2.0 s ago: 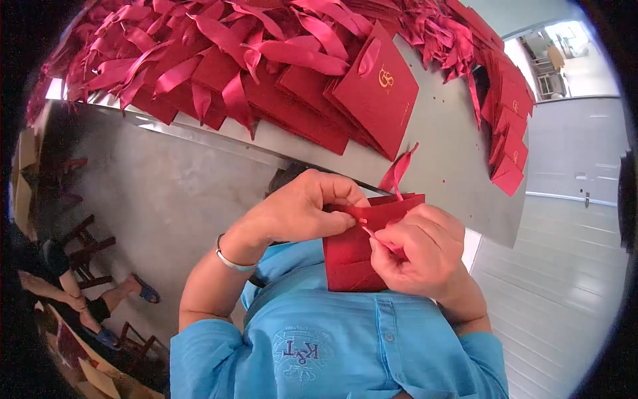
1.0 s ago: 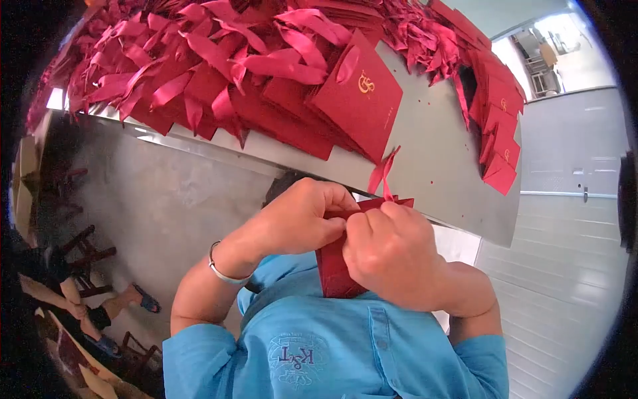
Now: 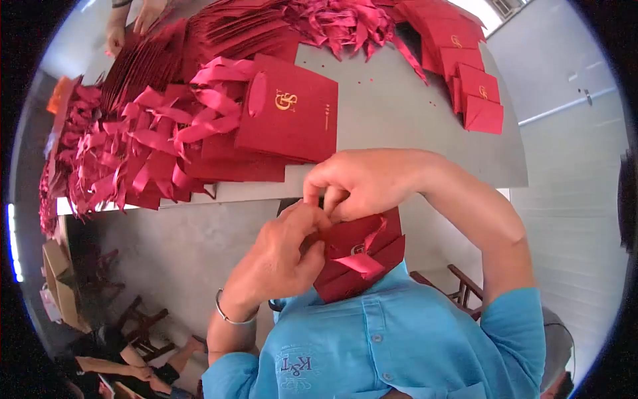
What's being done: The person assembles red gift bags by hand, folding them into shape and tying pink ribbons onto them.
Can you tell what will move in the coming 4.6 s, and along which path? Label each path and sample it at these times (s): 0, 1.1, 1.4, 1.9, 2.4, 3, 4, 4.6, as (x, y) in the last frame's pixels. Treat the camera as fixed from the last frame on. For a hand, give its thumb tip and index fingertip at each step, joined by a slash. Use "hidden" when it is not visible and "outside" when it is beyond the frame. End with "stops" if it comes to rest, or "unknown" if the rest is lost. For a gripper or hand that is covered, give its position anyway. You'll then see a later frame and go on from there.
small red gift bag with gold logo: (359, 254) (336, 290) (335, 286) (343, 261) (363, 247) (365, 255) stops
pink satin ribbon: (361, 261) (334, 269) (343, 267) (338, 214) (352, 209) (360, 234) (359, 280) (354, 284)
left hand: (316, 243)/(324, 225) (313, 269)/(323, 250) (315, 261)/(321, 251) (319, 245)/(323, 230) (324, 238)/(329, 229) (322, 236)/(328, 231) (326, 246)/(324, 225) (319, 248)/(317, 231)
right hand: (338, 219)/(315, 211) (358, 258)/(345, 258) (360, 258)/(358, 254) (366, 228)/(349, 201) (405, 186)/(363, 177) (404, 223)/(369, 211) (342, 212)/(323, 199) (335, 227)/(314, 220)

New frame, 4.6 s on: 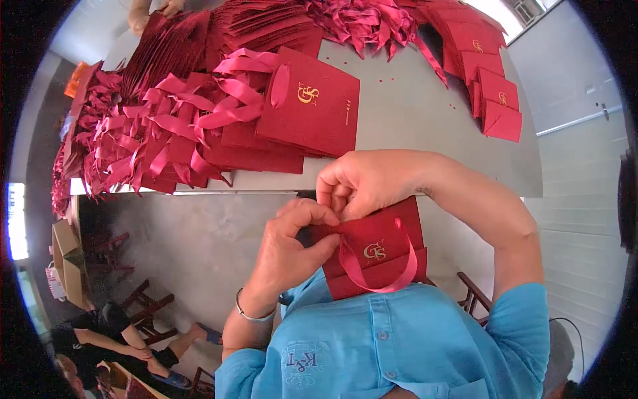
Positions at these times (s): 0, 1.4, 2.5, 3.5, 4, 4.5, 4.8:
small red gift bag with gold logo: (373, 251) (387, 256) (372, 257) (386, 252) (382, 251) (382, 250) (391, 256)
pink satin ribbon: (364, 279) (373, 185) (364, 184) (370, 182) (369, 185) (376, 179) (383, 180)
left hand: (332, 241)/(331, 224) (351, 241)/(351, 223) (348, 231)/(352, 215) (348, 231)/(352, 217) (347, 231)/(351, 216) (348, 226)/(351, 213) (361, 228)/(367, 214)
right hand: (349, 221)/(329, 213) (397, 196)/(404, 206) (376, 229)/(380, 228) (389, 207)/(415, 201) (384, 183)/(397, 193) (413, 186)/(409, 192) (388, 178)/(401, 189)

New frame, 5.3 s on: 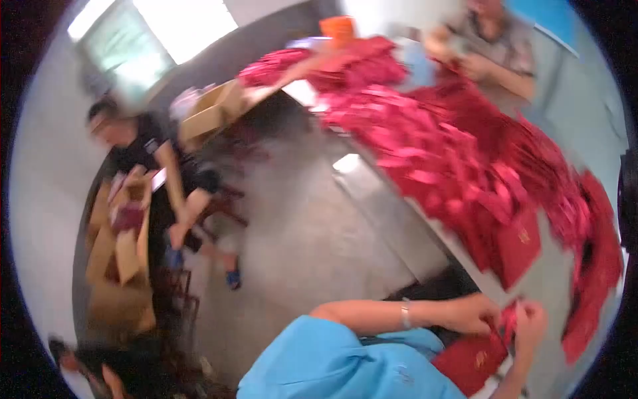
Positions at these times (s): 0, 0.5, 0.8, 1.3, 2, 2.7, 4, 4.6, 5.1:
small red gift bag with gold logo: (474, 362) (471, 351) (470, 351) (465, 351) (467, 350) (463, 349) hidden (433, 357) (435, 352)
pink satin ribbon: (509, 319) (509, 307) (507, 309) (502, 314) (503, 313) (502, 308) (480, 322) (461, 317) (483, 328)
left hand: (485, 334)/(493, 328) (481, 328)/(489, 322) (479, 327)/(487, 322) (475, 326)/(481, 323) (481, 325)/(481, 318) (477, 321)/(478, 316) (457, 324)/(457, 323) (449, 313)/(450, 312) (442, 326)/(444, 325)
right hand: (521, 304)/(521, 307) (521, 298)/(522, 304) (522, 296)/(524, 300) (519, 298)/(524, 301) (520, 299)/(523, 303) (522, 300)/(524, 302) outside (433, 374)/(431, 370) (490, 329)/(477, 323)

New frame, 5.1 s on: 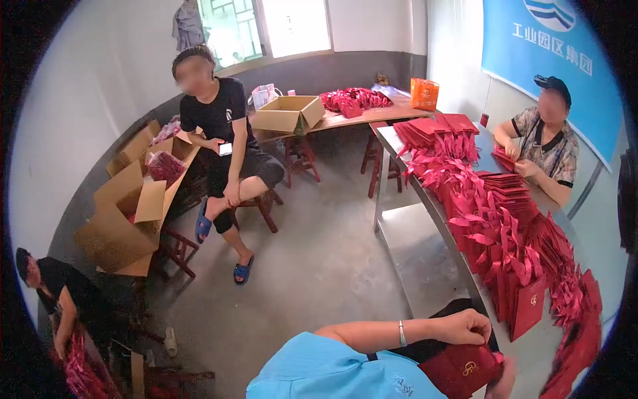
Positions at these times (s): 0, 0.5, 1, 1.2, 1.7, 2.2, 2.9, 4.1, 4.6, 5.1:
small red gift bag with gold logo: (463, 369) (461, 366) (462, 362) (463, 358) (471, 360) (464, 361) (463, 347) (455, 344) (454, 343) (449, 337)
pink satin ribbon: (497, 358) (501, 347) (503, 338) (504, 335) (508, 340) (497, 337) (497, 326) (483, 325) stops
left hand: (480, 342)/(482, 341) (477, 343)/(480, 338) (468, 339)/(479, 334) (469, 337)/(477, 335) (473, 345)/(478, 344) (464, 344)/(469, 343) (470, 326)/(471, 323) (459, 324)/(459, 321) (460, 321)/(460, 318) (448, 321)/(447, 306)
right hand: (503, 358)/(493, 355) (499, 350)/(495, 352) (497, 346)/(495, 352) (497, 344)/(498, 347) (497, 345)/(496, 348) (486, 342)/(489, 344) (486, 328)/(491, 337) (470, 334)/(475, 337) (474, 331)/(478, 336) (473, 327)/(477, 333)

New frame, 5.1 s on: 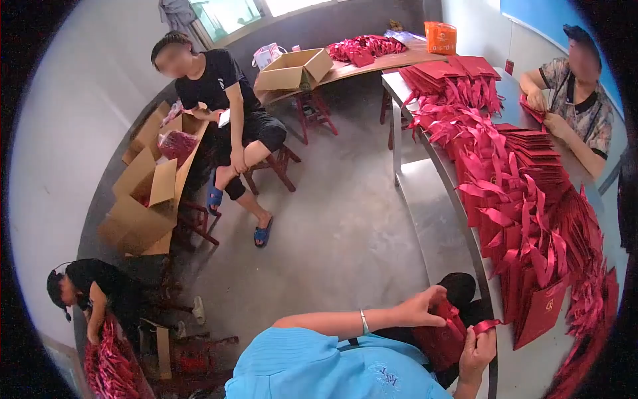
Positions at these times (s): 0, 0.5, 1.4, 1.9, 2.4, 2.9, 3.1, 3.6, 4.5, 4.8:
small red gift bag with gold logo: (442, 335) (440, 320) (423, 312) (426, 322) (425, 336) (425, 349) (427, 351) (401, 356) (408, 330) (413, 330)
pink satin ribbon: (484, 325) (486, 301) (463, 287) (446, 290) (455, 299) (459, 318) (460, 322) (435, 330) (434, 289) (441, 295)
left hand: (445, 316)/(447, 296) (441, 307)/(450, 294) (422, 295)/(431, 290) (425, 313)/(436, 309) (424, 329)/(436, 325) (429, 342)/(444, 339) (431, 345)/(445, 343) (405, 338)/(421, 333) (419, 312)/(421, 300) (425, 311)/(430, 305)
right hand: (472, 329)/(475, 337) (475, 306)/(480, 304) (451, 288)/(442, 292) (430, 310)/(418, 293) (458, 292)/(443, 292) (475, 310)/(459, 312) (475, 317)/(461, 316) (436, 335)/(426, 339) (431, 296)/(434, 301) (438, 298)/(439, 303)

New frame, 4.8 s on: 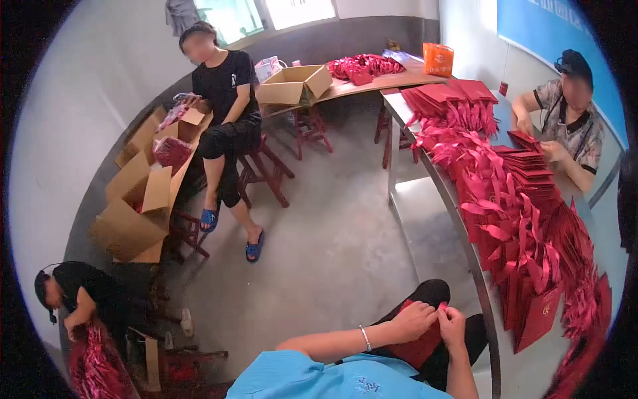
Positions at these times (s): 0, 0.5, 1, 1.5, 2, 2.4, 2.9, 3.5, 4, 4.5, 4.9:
small red gift bag with gold logo: (417, 341) (418, 345) (422, 346) (420, 347) (419, 346) (416, 342) (413, 339) (432, 339) (437, 327) (435, 336) (435, 341)
pink satin ribbon: (443, 307) (447, 317) (446, 316) (449, 312) (450, 316) (448, 316) (445, 312) (447, 311) (441, 315) (444, 320) (445, 321)
right hand: (440, 310)/(440, 315) (447, 319)/(443, 322) (447, 316)/(444, 322) (449, 313)/(445, 317) (453, 314)/(448, 321) (453, 320)/(454, 319) (441, 327)/(444, 326) (439, 326)/(432, 336) (431, 331)/(427, 335) (442, 335)/(444, 338) (447, 326)/(449, 330)

